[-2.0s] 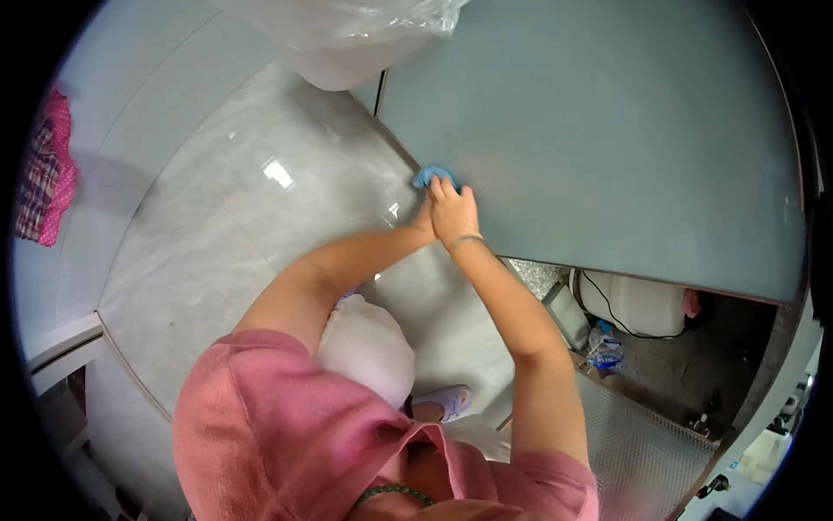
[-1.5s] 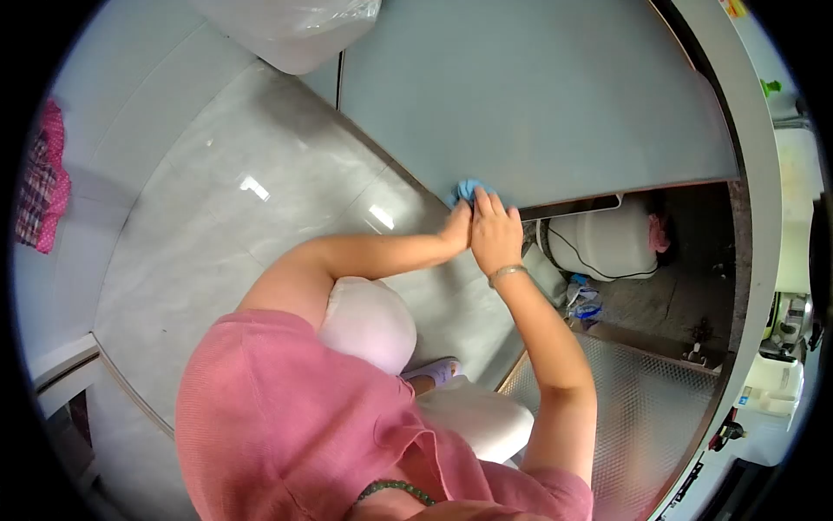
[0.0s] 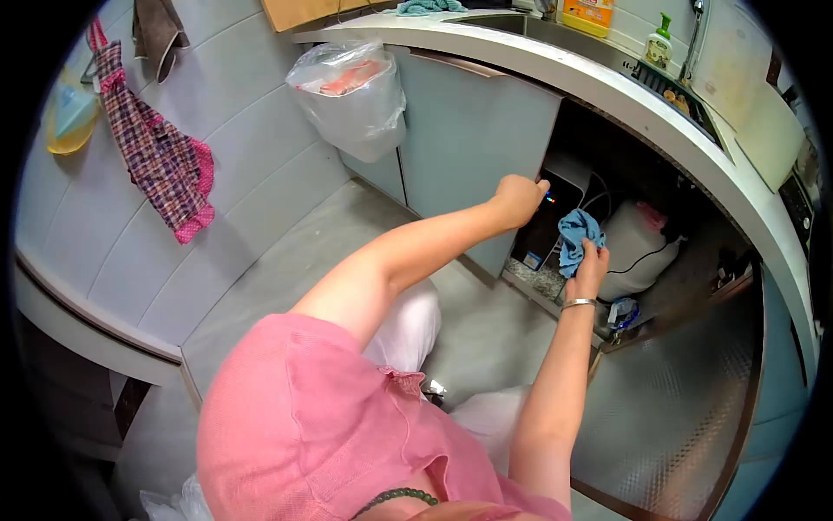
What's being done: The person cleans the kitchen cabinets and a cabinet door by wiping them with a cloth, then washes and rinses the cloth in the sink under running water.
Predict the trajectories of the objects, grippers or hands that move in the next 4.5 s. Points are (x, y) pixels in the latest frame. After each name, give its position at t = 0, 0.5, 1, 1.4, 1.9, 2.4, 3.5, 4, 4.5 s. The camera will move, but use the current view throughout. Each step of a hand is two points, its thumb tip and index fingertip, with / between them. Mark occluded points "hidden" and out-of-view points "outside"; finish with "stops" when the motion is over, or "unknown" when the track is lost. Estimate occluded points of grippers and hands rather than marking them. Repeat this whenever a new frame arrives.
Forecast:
blue cleaning cloth: (578, 238) (534, 236) (467, 244) (447, 242) (463, 134) (424, 126) (405, 65) (404, 75) hidden
grey-blue cabinet door with metal lining: (469, 156) (455, 164) (449, 167) (508, 162) (502, 149) (479, 135) (465, 123) (462, 120) (431, 153)
left hand: (535, 210)/(533, 192) (491, 229)/(492, 220) (472, 237)/(478, 229) (477, 179)/(475, 172) (496, 143)/(482, 110) (475, 152)/(462, 117) (467, 150)/(460, 120) (460, 149)/(461, 117) (460, 117)/(464, 106)
right hand: (586, 238)/(590, 237) (545, 232)/(546, 223) (474, 239)/(466, 230) (455, 251)/(445, 242) (464, 140)/(464, 116) (429, 136)/(430, 107) (408, 72)/(403, 65) (409, 80)/(403, 72) (409, 97)/(406, 89)

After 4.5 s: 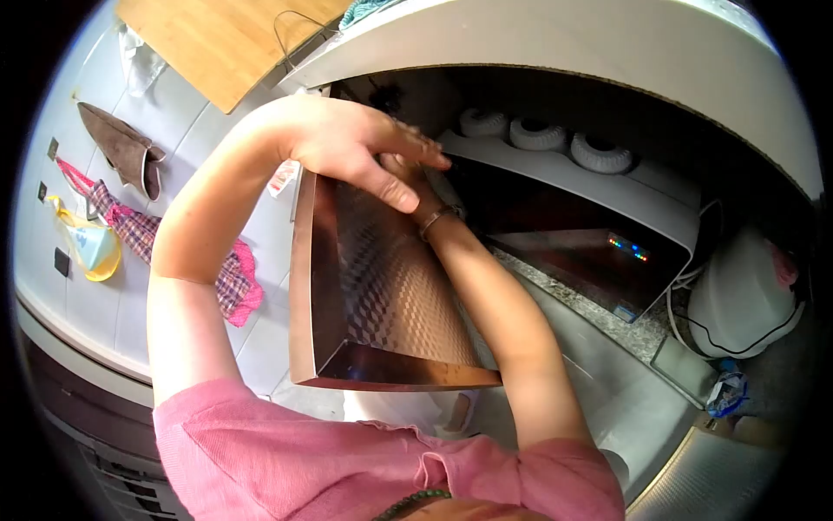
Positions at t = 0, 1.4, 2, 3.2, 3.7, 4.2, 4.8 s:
blue cleaning cloth: hidden (452, 263) (477, 267) (509, 364) (304, 293) (504, 366) (477, 257)
grey-blue cabinet door with metal lining: (391, 274) (387, 291) (401, 284) (393, 305) (391, 293) (394, 306) (399, 274)
left hand: (405, 209)/(436, 157) (396, 227)/(444, 160) (420, 204)/(447, 157) (412, 204)/(451, 153) (407, 209)/(447, 155) (384, 231)/(426, 159) (385, 221)/(430, 159)
right hand: (378, 148)/(377, 132) (443, 260)/(439, 245) (470, 258)/(473, 253) (510, 374)/(511, 365) (299, 328)/(292, 261) (501, 369)/(498, 357) (479, 259)/(481, 247)

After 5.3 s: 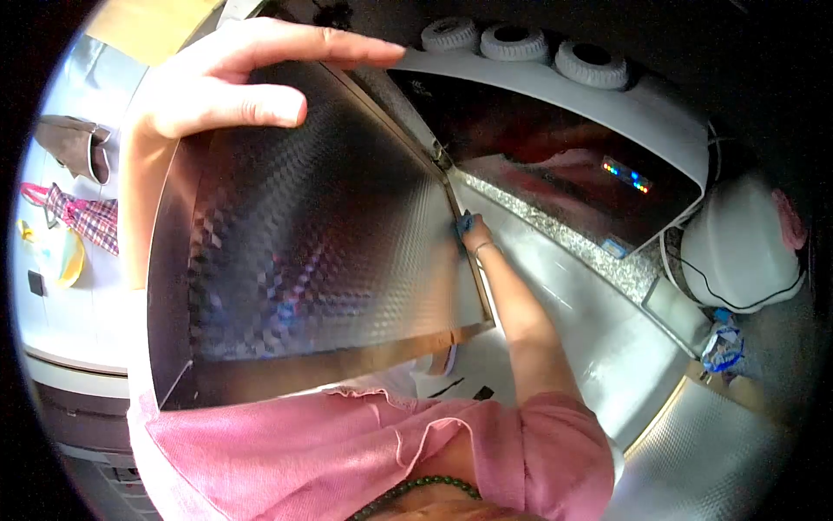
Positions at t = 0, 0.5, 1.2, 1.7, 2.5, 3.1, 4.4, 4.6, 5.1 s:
blue cleaning cloth: (465, 225) (489, 309) (447, 184) (472, 273) (475, 323) (248, 400) (481, 325) (487, 337) (488, 345)
grey-blue cabinet door with metal lining: (325, 234) (327, 230) (325, 237) (322, 247) (346, 202) (383, 202) (374, 203) (393, 196) (432, 174)
left hand: (292, 129)/(372, 56) (285, 132)/(363, 41) (260, 131)/(350, 64) (275, 138)/(368, 49) (289, 119)/(358, 38) (289, 116)/(357, 30) (274, 125)/(349, 34) (281, 78)/(338, 39) outside/(280, 21)
right hand: (466, 229)/(473, 218) (490, 309)/(489, 302) (444, 185)/(449, 188) (470, 273)/(477, 271) (479, 322)/(477, 307) (253, 428)/(225, 346) (474, 337)/(498, 325) (476, 350)/(491, 344) (478, 354)/(495, 343)

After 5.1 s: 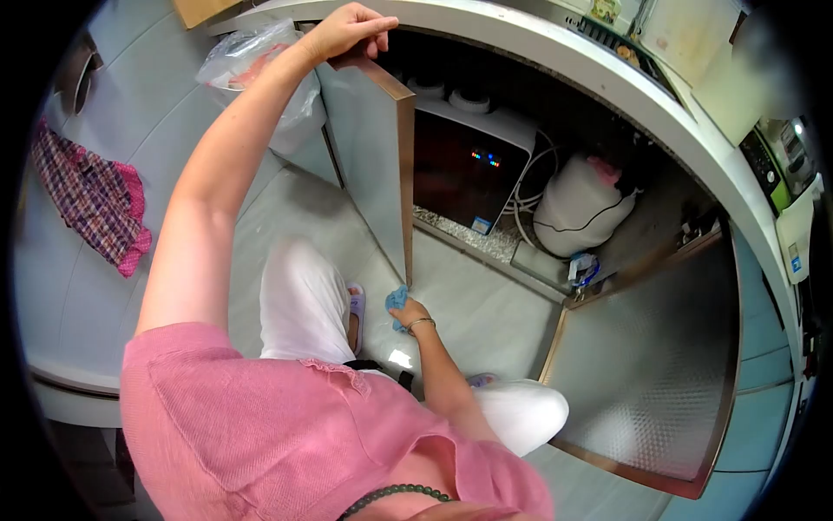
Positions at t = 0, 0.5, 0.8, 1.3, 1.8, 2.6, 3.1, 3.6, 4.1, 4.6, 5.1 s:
blue cleaning cloth: (397, 305) (411, 293) (432, 286) (468, 301) (492, 306) (453, 314) (411, 80) outside outside outside outside
grey-blue cabinet door with metal lining: (371, 156) (402, 150) (416, 131) (411, 128) (411, 128) (411, 128) (411, 128) hidden hidden hidden hidden
left hand: (391, 27)/(380, 44) (415, 71)/(416, 34) (435, 124)/(436, 74) (446, 312)/(459, 297) (485, 305)/(494, 306) (438, 305)/(441, 305) (376, 91)/(398, 98) outside outside outside outside
right hand: (391, 312)/(401, 305) (405, 298)/(417, 297) (426, 294)/(440, 289) (462, 309)/(462, 298) (488, 310)/(500, 304) (461, 320)/(463, 303) (413, 56)/(419, 71) outside outside outside outside

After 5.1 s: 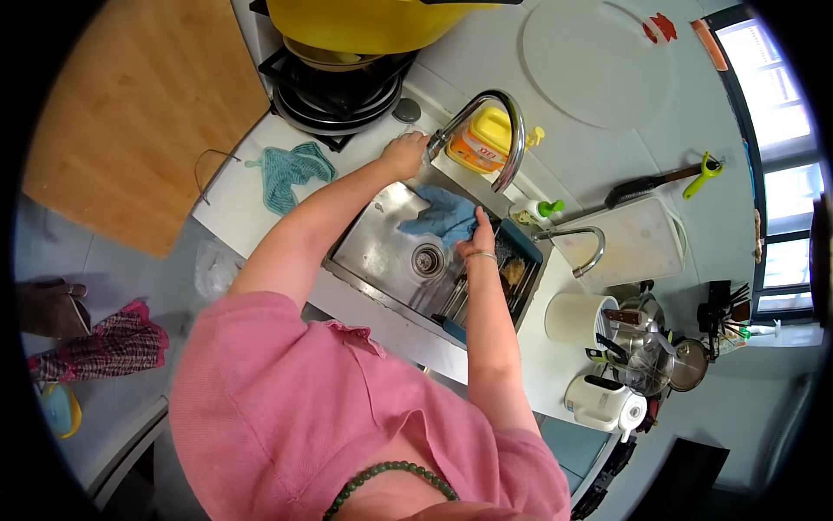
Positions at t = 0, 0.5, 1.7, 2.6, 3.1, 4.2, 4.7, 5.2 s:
blue cleaning cloth: (442, 216) (450, 226) hidden (443, 230) (444, 228) (454, 235) (451, 231) (448, 226)
left hand: (418, 161)/(427, 139) (447, 204)/(447, 221) (448, 210)/(447, 190) (441, 193)/(447, 210) (430, 208)/(430, 208) (457, 233)/(453, 221) (449, 218)/(451, 202) (452, 210)/(456, 212)
right hand: (477, 206)/(465, 206) (459, 214)/(455, 212) (442, 218)/(432, 206) (464, 220)/(444, 219) (474, 219)/(469, 218) (454, 221)/(446, 219) (447, 223)/(438, 214) (453, 219)/(437, 216)

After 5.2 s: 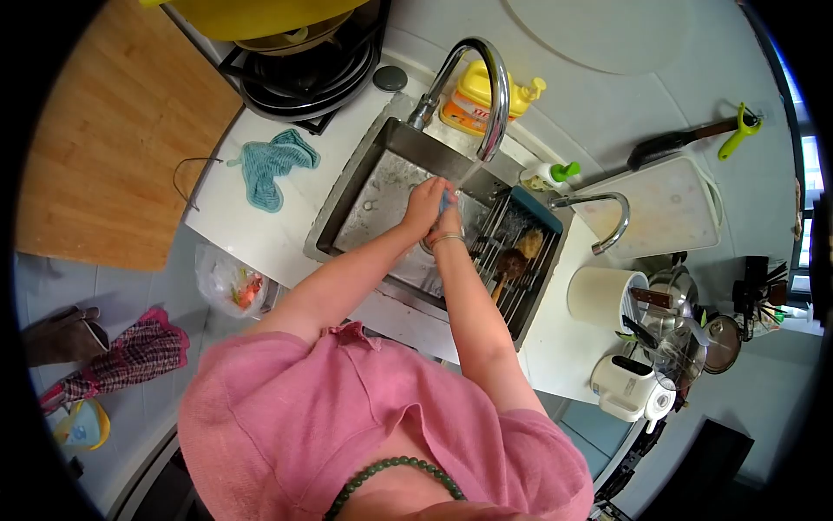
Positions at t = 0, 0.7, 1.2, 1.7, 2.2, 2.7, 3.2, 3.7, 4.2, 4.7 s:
left hand: (444, 184)/(450, 185) (442, 185)/(447, 194) (434, 182)/(439, 189) (406, 179)/(403, 186) (460, 202)/(450, 200) (438, 186)/(437, 173) (442, 183)/(450, 182) (439, 171)/(443, 173) (435, 199)/(439, 186) (435, 167)/(441, 171)
right hand: (451, 193)/(434, 190) (454, 187)/(451, 187) (447, 204)/(447, 196) (476, 187)/(462, 194) (451, 198)/(435, 197) (438, 196)/(434, 184) (450, 191)/(434, 187) (451, 195)/(437, 200) (457, 183)/(449, 189) (445, 217)/(449, 210)

